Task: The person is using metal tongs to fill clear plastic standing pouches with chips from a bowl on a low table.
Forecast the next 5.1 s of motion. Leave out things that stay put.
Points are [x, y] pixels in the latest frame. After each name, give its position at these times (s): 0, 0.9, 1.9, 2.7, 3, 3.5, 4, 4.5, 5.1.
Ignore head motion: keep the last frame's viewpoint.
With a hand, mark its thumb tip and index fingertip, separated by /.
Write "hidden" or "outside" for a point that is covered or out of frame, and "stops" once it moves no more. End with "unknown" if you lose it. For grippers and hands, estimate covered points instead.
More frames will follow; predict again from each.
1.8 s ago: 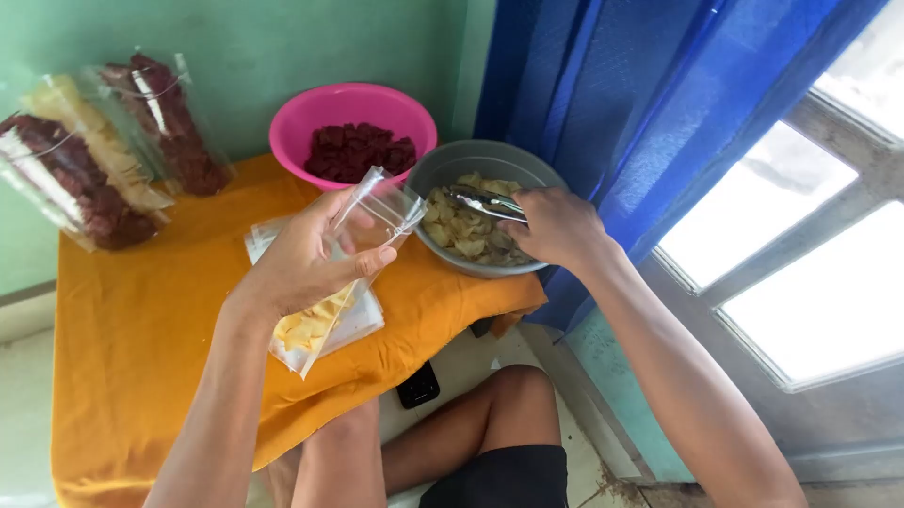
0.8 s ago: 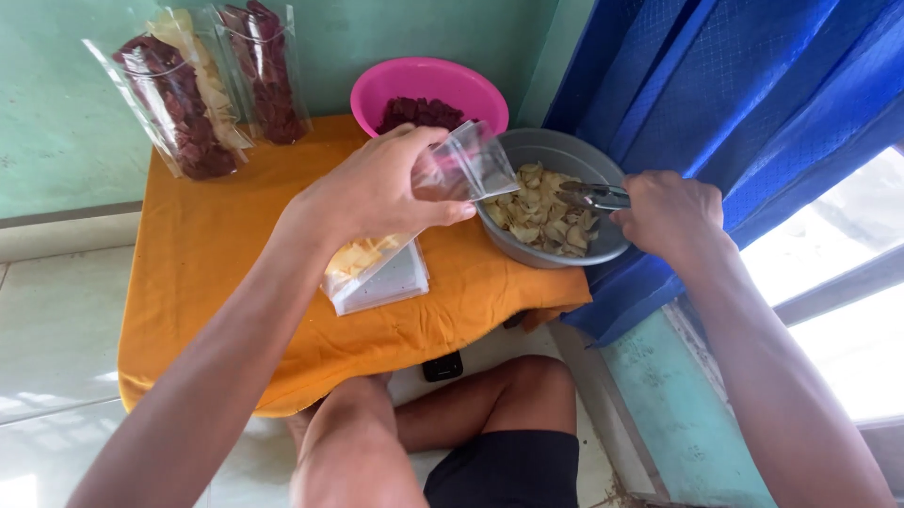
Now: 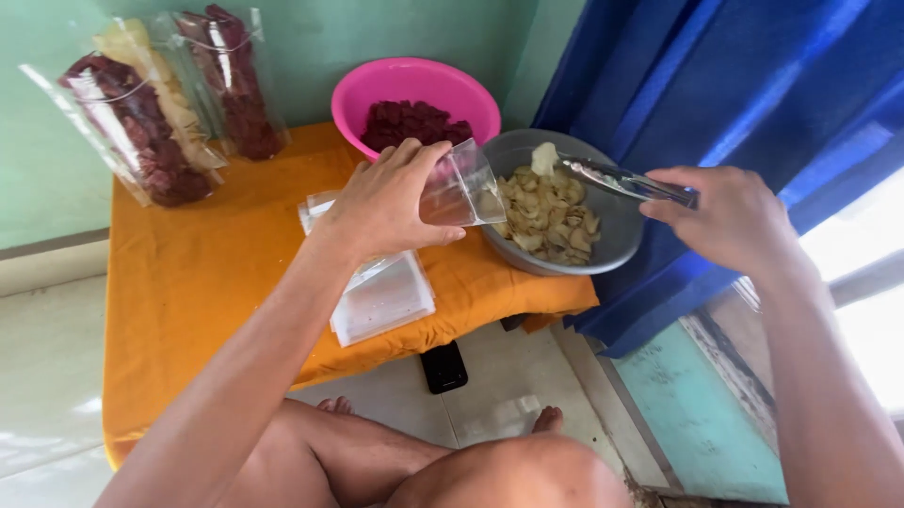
metal tongs: [624, 182] [476, 154] [565, 201] [535, 151] [516, 182] stops
clear pouch partly filled with yellow chips: [438, 198] [376, 193] [402, 181] [365, 129] [340, 124] [227, 120] [241, 146] [230, 129] [229, 137]
left hand: [453, 237]/[442, 142] [396, 221]/[374, 134] [428, 198]/[412, 113] [397, 139]/[313, 51] [374, 125]/[279, 44] [172, 135]/[154, 108] [218, 173]/[221, 175] [202, 160]/[209, 165] [204, 166]/[214, 172]
right hand: [649, 207]/[656, 183] [505, 173]/[497, 146] [593, 215]/[590, 206] [559, 172]/[563, 150] [526, 195]/[535, 165] [265, 150]/[263, 150] [292, 176]/[283, 171] [289, 161]/[279, 160] [318, 159]/[294, 133]

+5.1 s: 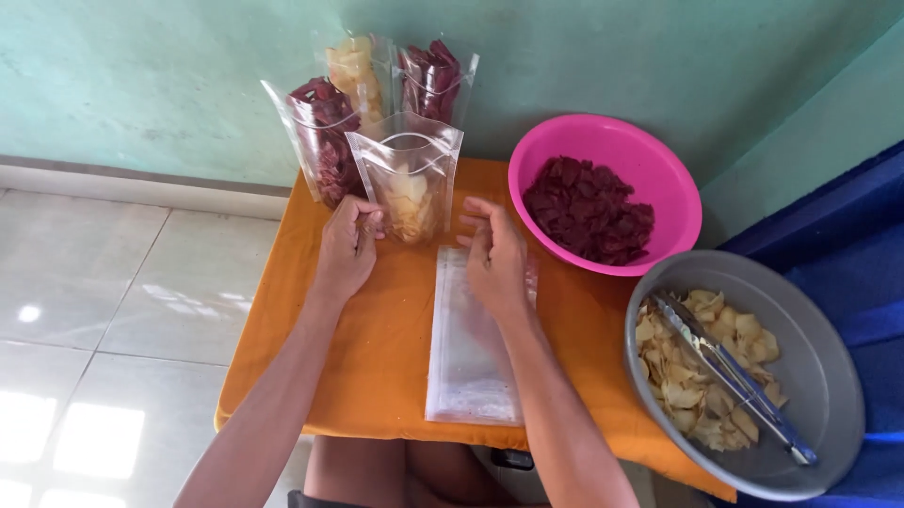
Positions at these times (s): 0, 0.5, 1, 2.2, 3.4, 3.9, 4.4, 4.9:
metal tongs: [732, 375] [732, 375] [732, 375] [811, 387] [761, 339] [769, 316] [684, 281] [786, 357]
clear pouch partly filled with yellow chips: [407, 183] [411, 194] [409, 191] [605, 285] [582, 269] [579, 265] [558, 257] [570, 236]
left hand: [375, 209]/[382, 213] [371, 211]/[377, 217] [379, 213]/[347, 170] [604, 321]/[634, 215] [582, 309]/[607, 216] [573, 305]/[598, 209] [558, 302]/[578, 201] [576, 284]/[572, 174]
right hand: [483, 230]/[469, 197] [462, 221]/[469, 188] [436, 208]/[437, 219] [809, 389]/[808, 362] [789, 376]/[787, 351] [795, 367]/[790, 314] [713, 325]/[688, 284] [794, 384]/[797, 365]

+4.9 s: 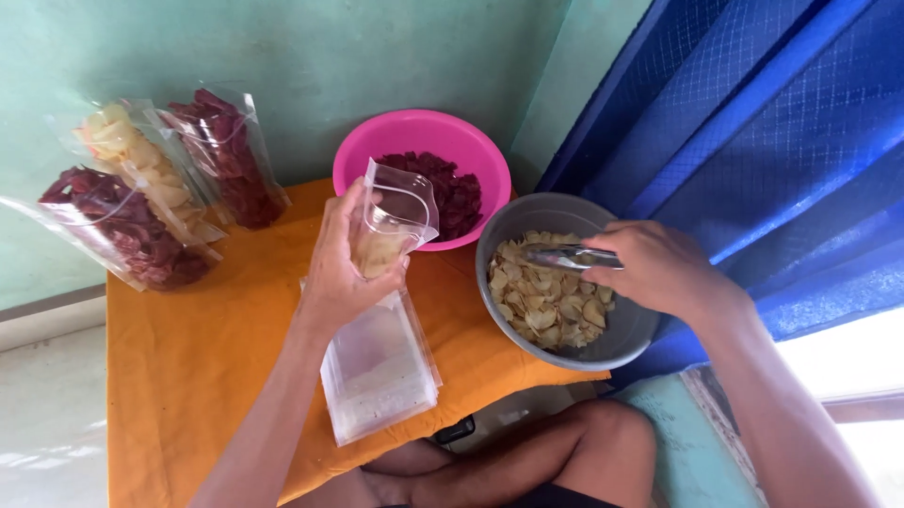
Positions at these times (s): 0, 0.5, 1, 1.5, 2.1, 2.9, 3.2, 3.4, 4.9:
metal tongs: [579, 257] [549, 268] [568, 275] [564, 244] [583, 261] [606, 236] [593, 226] [598, 226] [532, 238]
clear pouch partly filled with yellow chips: [387, 230] [391, 239] [389, 241] [395, 251] [404, 249] [410, 253] [410, 255] [406, 255] [410, 262]
left hand: [410, 267]/[365, 178] [399, 278]/[379, 185] [398, 280]/[378, 189] [401, 289]/[387, 203] [408, 290]/[394, 202] [414, 293]/[406, 206] [413, 293]/[405, 208] [411, 293]/[402, 208] [417, 291]/[406, 217]
right hand: [588, 275]/[588, 259] [565, 279]/[551, 260] [594, 288]/[583, 272] [596, 260]/[578, 224] [600, 276]/[594, 260] [636, 249]/[632, 239] [620, 222]/[618, 228] [629, 213]/[634, 230] [572, 252]/[549, 217]

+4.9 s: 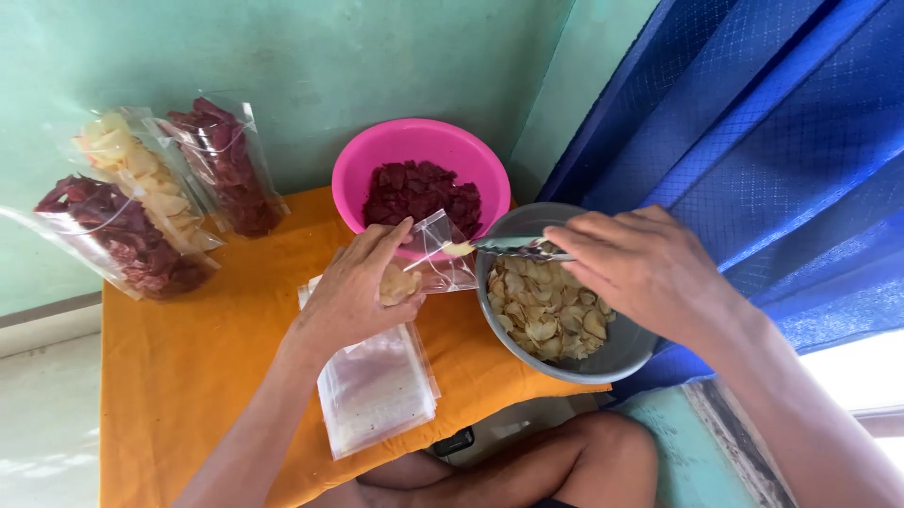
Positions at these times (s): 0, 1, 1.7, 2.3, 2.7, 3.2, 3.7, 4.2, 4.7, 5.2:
metal tongs: [534, 248] [599, 255] [608, 257] [588, 261] [585, 256] [546, 277] [632, 292] [617, 295] [630, 267] [600, 241]
clear pouch partly filled with yellow chips: [411, 270] [417, 269] [412, 269] [412, 271] [412, 271] [417, 273] [420, 269] [439, 270] [440, 268] [451, 266]
left hand: [417, 300]/[407, 225] [418, 306]/[415, 224] [415, 304]/[410, 222] [412, 308]/[406, 225] [414, 308]/[406, 226] [422, 303]/[411, 230] [431, 303]/[394, 209] [452, 309]/[412, 207] [449, 306]/[419, 207] [457, 306]/[430, 212]
right hand: [574, 263]/[551, 227] [641, 261]/[619, 255] [629, 274]/[620, 258] [600, 277]/[606, 252] [600, 275]/[603, 251] [552, 298]/[535, 257] [657, 313]/[655, 280] [643, 316]/[645, 304] [653, 291]/[647, 255] [631, 277]/[618, 231]

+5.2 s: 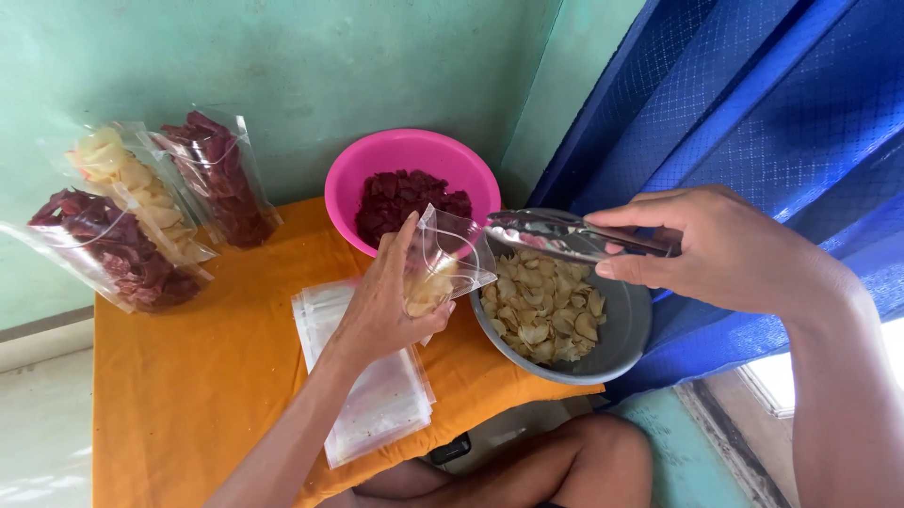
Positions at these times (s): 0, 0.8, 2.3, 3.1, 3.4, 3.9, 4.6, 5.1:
metal tongs: [582, 237] [614, 273] [568, 282] stops
clear pouch partly filled with yellow chips: [439, 268] [436, 268] [308, 233] [243, 232] [246, 237] [250, 237] [237, 238] [247, 232]
left hand: [447, 307]/[416, 215] [448, 310]/[415, 216] [330, 263]/[249, 181] [209, 263]/[215, 259] [216, 271]/[222, 271] [222, 286]/[225, 286] [264, 293]/[243, 268] [252, 279]/[239, 262]
right hand: [611, 270]/[598, 227] [630, 290]/[640, 279] [337, 279]/[333, 273] [281, 248]/[276, 250] [278, 251]/[277, 257] [289, 261]/[288, 264] [288, 263]/[283, 257] [313, 279]/[299, 242]

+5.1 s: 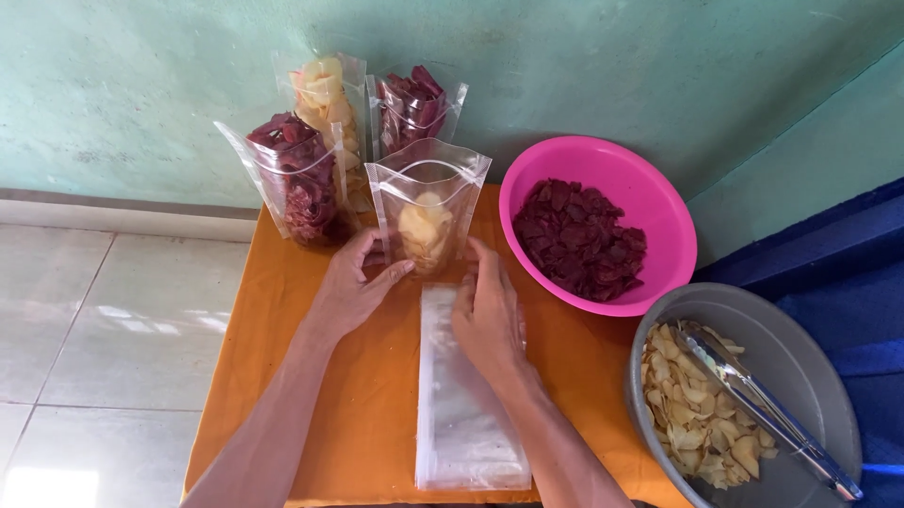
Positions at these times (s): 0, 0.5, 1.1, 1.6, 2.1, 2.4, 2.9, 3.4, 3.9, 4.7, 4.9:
metal tongs: [764, 411] [764, 411] [764, 411] [764, 411] [775, 392] [782, 429] [789, 412] [801, 402] [803, 403] [830, 425] [856, 440]
clear pouch partly filled with yellow chips: [427, 213] [431, 223] [482, 252] [550, 329] [578, 344] [567, 345] [572, 343] [569, 337] [572, 340] [594, 349] [592, 348]
left hand: [415, 263]/[408, 240] [454, 282]/[418, 225] [515, 310]/[500, 233] [575, 383]/[591, 286] [602, 405]/[630, 306] [599, 403]/[624, 305] [594, 398]/[624, 301] [592, 390]/[614, 291] [590, 393]/[614, 290] [613, 397]/[621, 296] [614, 399]/[622, 299]
right hand: [470, 283]/[469, 239] [451, 283]/[454, 230] [474, 301]/[464, 304] [713, 378]/[704, 336] [790, 421]/[794, 388] [810, 464]/[793, 425] [820, 455]/[801, 395] [841, 450]/[832, 409] [829, 446]/[819, 417] [841, 465]/[853, 428] [876, 480]/[887, 448]

